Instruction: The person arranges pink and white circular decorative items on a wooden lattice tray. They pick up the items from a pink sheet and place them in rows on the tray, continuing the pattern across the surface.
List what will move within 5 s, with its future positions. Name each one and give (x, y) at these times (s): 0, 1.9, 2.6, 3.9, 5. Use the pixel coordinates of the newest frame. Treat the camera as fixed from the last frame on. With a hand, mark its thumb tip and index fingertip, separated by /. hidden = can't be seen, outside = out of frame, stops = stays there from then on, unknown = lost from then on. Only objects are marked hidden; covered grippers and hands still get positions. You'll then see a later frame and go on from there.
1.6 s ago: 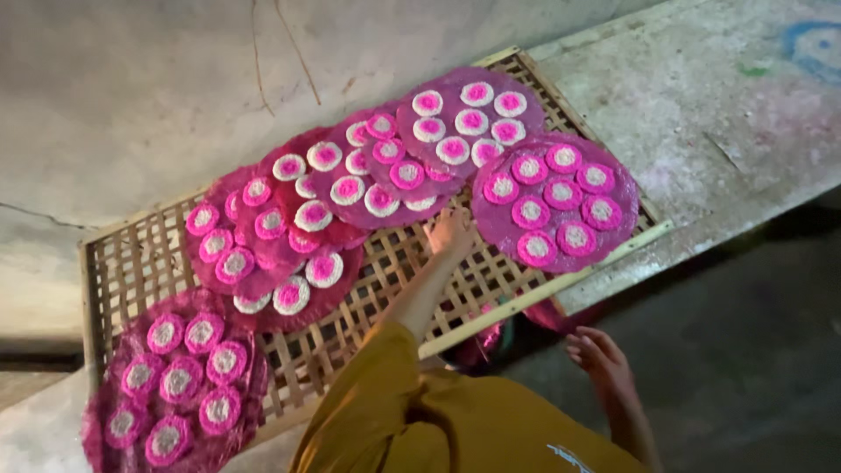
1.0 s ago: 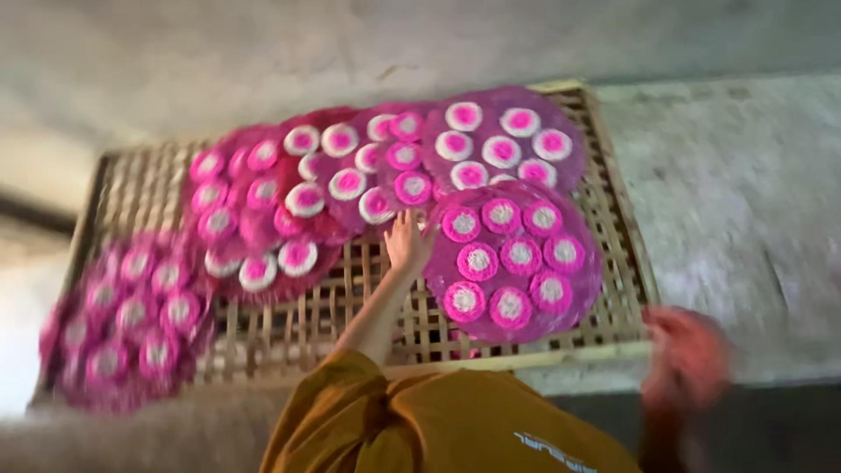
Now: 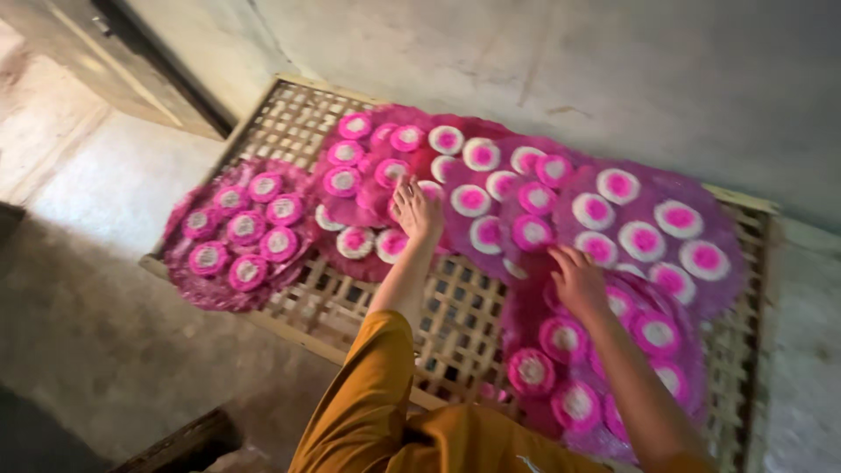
round purple plastic sheet: (644, 240) (644, 240) (644, 240) (557, 196) (472, 192)
pink disc with white center: (656, 334) (656, 334) (656, 334) hidden (757, 318)
white disc with pink center: (641, 240) (641, 240) (641, 240) (559, 196) (481, 184)
plastic sheet with pink discs: (539, 204) (539, 204) (586, 198) hidden hidden
plastic sheet with white discs: (493, 204) (463, 206) (445, 265) stops
bunch of red and pink sheets with discs: (381, 184) (346, 195) (342, 161) stops
left hand: (437, 197)/(412, 176) (288, 178)/(284, 175) (591, 208)/(578, 192) (496, 173)/(495, 156) (612, 236)/(608, 217)
right hand: (554, 272)/(554, 248) (394, 216)/(390, 217) (726, 292)/(746, 283) (633, 222)/(645, 202) (754, 315)/(755, 310)

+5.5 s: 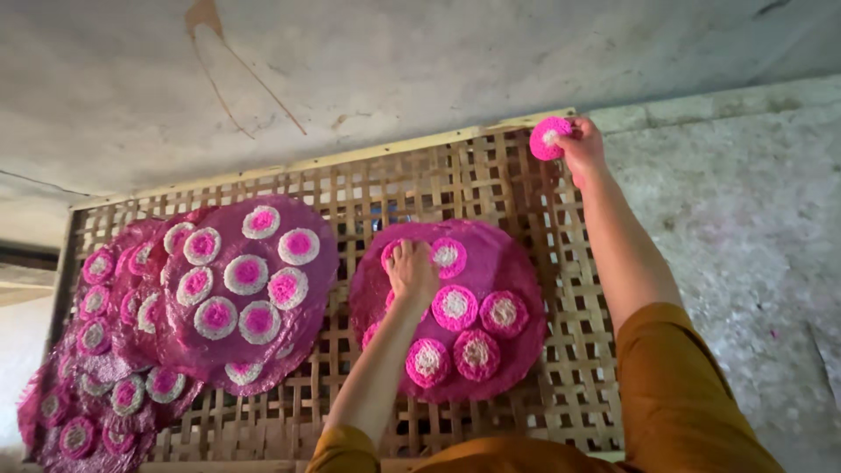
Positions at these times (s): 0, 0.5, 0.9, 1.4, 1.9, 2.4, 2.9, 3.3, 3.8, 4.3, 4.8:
pink disc with white center: (447, 258) (455, 240) (557, 174) (566, 162) stops
pink disc with white center: (503, 313) (503, 313) (503, 313) (503, 313) (513, 302) (574, 202) stops
pink disc with white center: (455, 306) (455, 306) (455, 306) (455, 306) (455, 306) (459, 304) (464, 303) (468, 301) (576, 257) (577, 228) (579, 227)
left hand: (434, 265)/(426, 247) (472, 243)/(457, 222) (515, 254)/(510, 238) (506, 305)/(504, 283) (511, 305)/(507, 300) (565, 194)/(556, 181) (528, 218)/(530, 200) (465, 301)/(464, 287) (564, 233)/(563, 234) (557, 224)/(553, 211) (491, 352)/(486, 342)
right hand: (557, 138)/(566, 122) (527, 186)/(527, 192) (559, 178)/(557, 172) (572, 141)/(570, 122) (562, 134)/(564, 116) (587, 202)/(579, 190) (588, 192)/(594, 172) (517, 309)/(510, 302) (581, 240)/(580, 224) (588, 215)/(597, 196) (523, 354)/(506, 355)

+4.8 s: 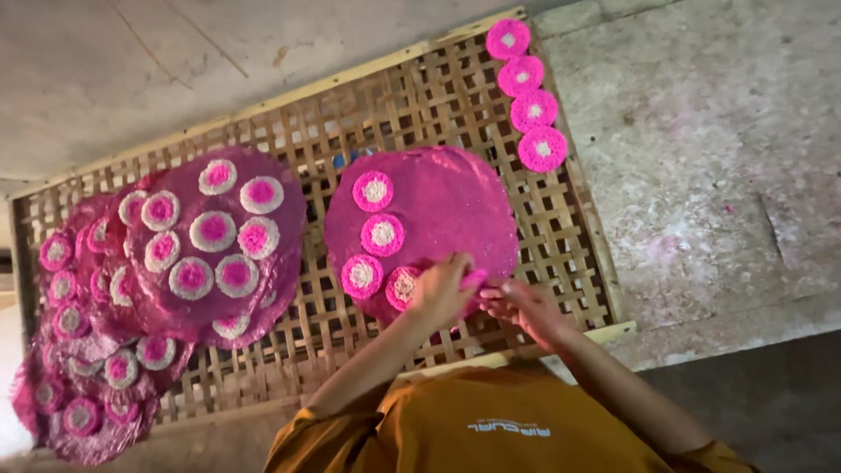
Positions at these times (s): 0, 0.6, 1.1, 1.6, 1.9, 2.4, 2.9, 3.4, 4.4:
pink disc with white center: (473, 280) (547, 170) (553, 181) stops
pink disc with white center: (373, 191) (373, 191) (372, 191) (435, 187) (553, 215) (574, 208) (557, 224) stops
pink disc with white center: (382, 234) (382, 234) (382, 234) (382, 234) (382, 234) (382, 234) (447, 234) (574, 257) (565, 263)
pink disc with white center: (405, 288) (405, 288) (405, 288) (405, 288) (405, 288) (405, 288) (405, 288) (405, 288) (539, 304)
left hand: (472, 284)/(466, 276) (528, 174)/(523, 161) (379, 193)/(357, 185) (440, 193)/(435, 184) (553, 209)/(546, 187) (469, 194)/(468, 177) (454, 243)/(444, 228) (554, 248)/(553, 234) (481, 303)/(474, 281)
right hand: (504, 279)/(488, 283) (551, 169)/(558, 144) (501, 219)/(504, 201) (506, 216)/(502, 205) (561, 211)/(556, 196) (579, 207)/(601, 184) (495, 251)/(483, 240) (583, 251)/(590, 232) (541, 300)/(538, 282)

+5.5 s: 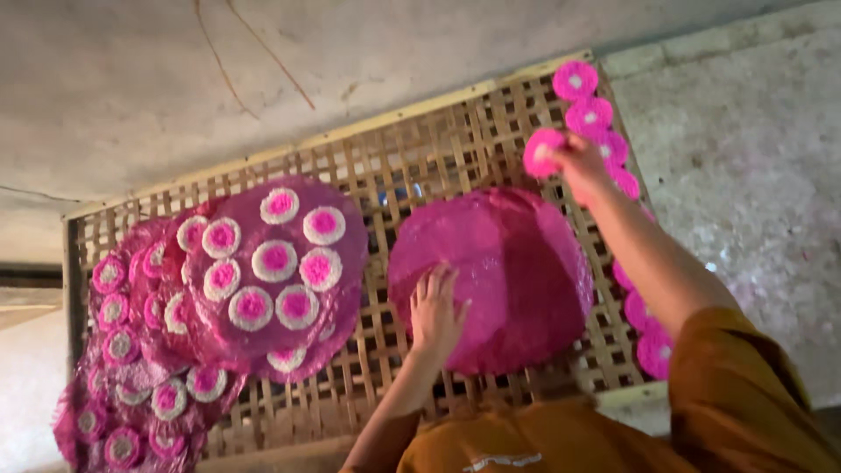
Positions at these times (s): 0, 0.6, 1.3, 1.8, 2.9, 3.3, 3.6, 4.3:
round magenta plastic sheet: (489, 281) (489, 281) (746, 142) (782, 190) stops
round purple plastic sheet: (276, 267) (276, 267) (276, 267) (276, 267) (317, 265) (445, 300) stops
pink disc with white center: (544, 152) (534, 75) (545, 96) stops
white disc with pink center: (323, 225) (323, 225) (323, 225) (323, 225) (364, 238) (486, 291) (489, 284) (507, 120)
white disc with pink center: (279, 205) (279, 205) (279, 205) (279, 205) (328, 216) (464, 245) stops
white disc with pink center: (221, 236) (221, 236) (221, 236) (221, 236) (262, 240) (386, 257) stops
white disc with pink center: (273, 260) (273, 260) (273, 260) (273, 260) (315, 263) (441, 300) stops
white disc with pink center: (297, 306) (297, 306) (297, 306) (297, 306) (332, 313) (451, 360) stops
white disc with pink center: (251, 307) (251, 307) (251, 307) (251, 307) (293, 312) (393, 340) stops
white disc with pink center: (221, 279) (221, 279) (221, 279) (221, 279) (260, 282) (379, 300) stops
left hand: (467, 300)/(451, 270) (474, 288)/(457, 257) (481, 323)/(463, 294) (467, 322)/(462, 285) (367, 277)/(369, 265) (462, 309)/(466, 293) (462, 305)/(479, 277) (491, 119)/(490, 110)
right hand: (543, 156)/(542, 144) (536, 77)/(543, 48) outside (755, 273)/(766, 270) (671, 373)/(674, 366) (506, 319)/(507, 303) (485, 305)/(484, 287) (519, 109)/(521, 98)

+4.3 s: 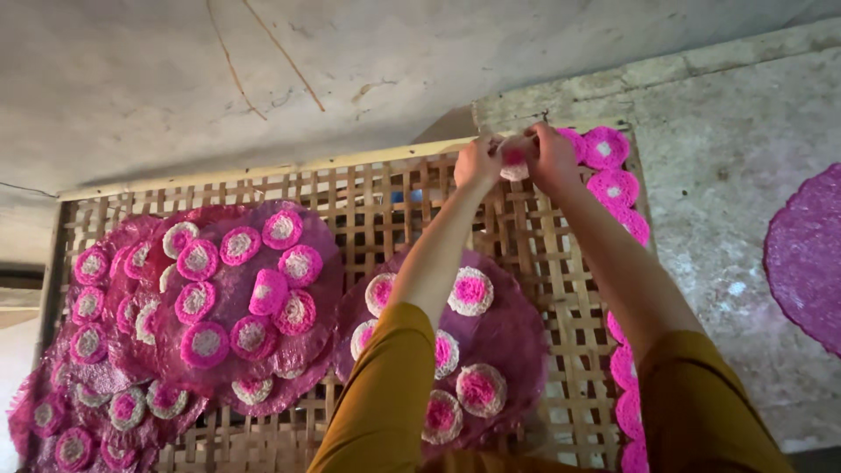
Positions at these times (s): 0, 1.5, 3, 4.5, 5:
white disc with pink center: (514, 156) (519, 129) stops
white disc with pink center: (469, 290) (553, 178) (575, 156) stops
white disc with pink center: (384, 294) (384, 294) (527, 177) (524, 163) (524, 163)
white disc with pink center: (442, 352) (442, 352) (442, 352) (568, 195) (575, 196)
white disc with pink center: (481, 389) (481, 389) (481, 389) (484, 355) (515, 305)
left hand: (499, 153)/(499, 142) (542, 189)/(538, 172) (511, 183)/(506, 166) (480, 359)/(479, 330) (514, 291)/(510, 285)
right hand: (527, 145)/(530, 134) (565, 182)/(571, 163) (538, 168)/(543, 144) (576, 195)/(585, 165) (529, 285)/(518, 281)

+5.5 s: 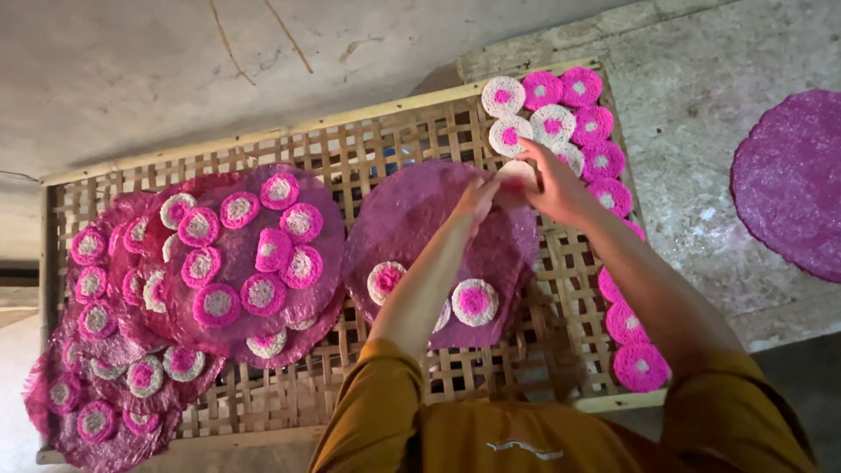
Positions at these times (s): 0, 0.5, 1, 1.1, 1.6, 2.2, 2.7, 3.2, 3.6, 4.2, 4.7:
round purple plastic sheet: (440, 254) (440, 254) (440, 254) (440, 254) (440, 254) (440, 254) (440, 254) (440, 254) (486, 251) (426, 260) (429, 256)
white disc with pink center: (510, 135) (510, 135) (497, 149) (496, 146) (519, 130) stops
white disc with pink center: (515, 183) (526, 172) (515, 179) (515, 179) (515, 179) (522, 161) (536, 164) stops
white disc with pink center: (474, 302) (474, 302) (474, 302) (474, 302) (474, 302) (497, 298) (507, 285) (593, 215) (584, 200) (575, 200) (575, 193)
white disc with pink center: (440, 313) (440, 313) (440, 313) (440, 313) (440, 313) (440, 313) (440, 313) (440, 313) (524, 289) (470, 299) (556, 275)
white disc with pink center: (386, 282) (386, 282) (386, 282) (386, 282) (386, 282) (386, 282) (386, 282) (386, 282) (465, 292) (429, 318) (472, 298)
left hand: (503, 180)/(505, 173) (505, 180)/(499, 163) (454, 217)/(448, 205) (427, 238)/(422, 228) (480, 304)/(472, 286) (484, 290)/(481, 275) (511, 276)/(501, 263) (486, 222)/(474, 202) (411, 274)/(390, 252) (396, 322)/(388, 308) (387, 304)/(381, 294)
right hand: (529, 192)/(528, 141) (536, 179)/(545, 132) (506, 143)/(512, 131) (508, 141)/(513, 129) (545, 176)/(551, 160) (534, 156)/(538, 144) (526, 206)/(535, 204) (603, 208)/(598, 192) (581, 195)/(586, 177) (549, 214)/(556, 203) (558, 249)/(556, 237)

